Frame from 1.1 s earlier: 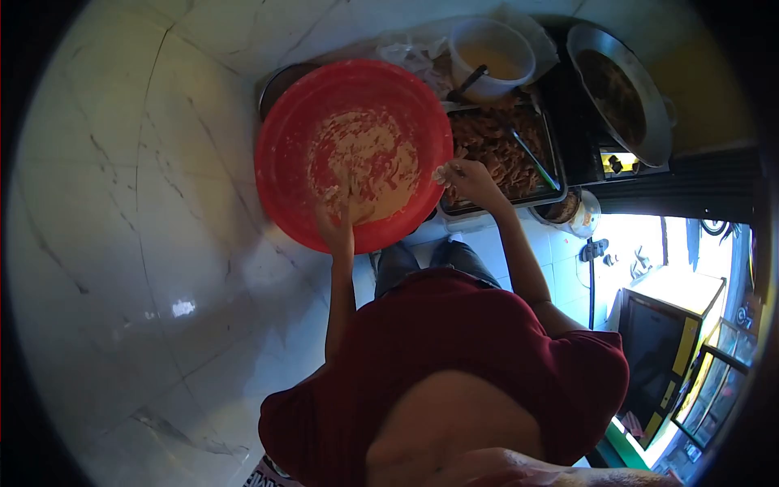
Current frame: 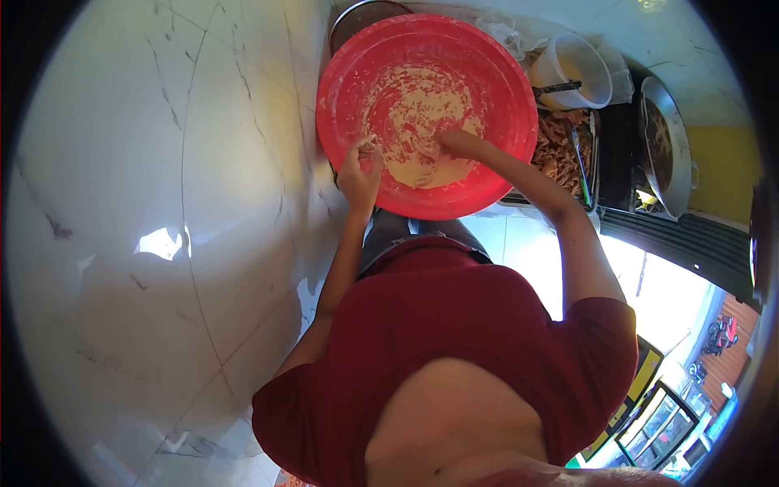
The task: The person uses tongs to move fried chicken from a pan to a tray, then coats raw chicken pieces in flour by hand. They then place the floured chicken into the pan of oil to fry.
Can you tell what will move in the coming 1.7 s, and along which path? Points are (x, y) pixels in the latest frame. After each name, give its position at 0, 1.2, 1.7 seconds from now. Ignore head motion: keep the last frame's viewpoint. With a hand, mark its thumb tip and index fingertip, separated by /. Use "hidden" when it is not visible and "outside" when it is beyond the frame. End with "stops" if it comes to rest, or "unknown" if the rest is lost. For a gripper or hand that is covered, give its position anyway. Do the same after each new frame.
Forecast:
flour-coated chicken piece: (427, 145) (398, 174) (419, 147)
right hand: (440, 153)/(440, 150) (392, 172)/(403, 163) (416, 154)/(422, 153)

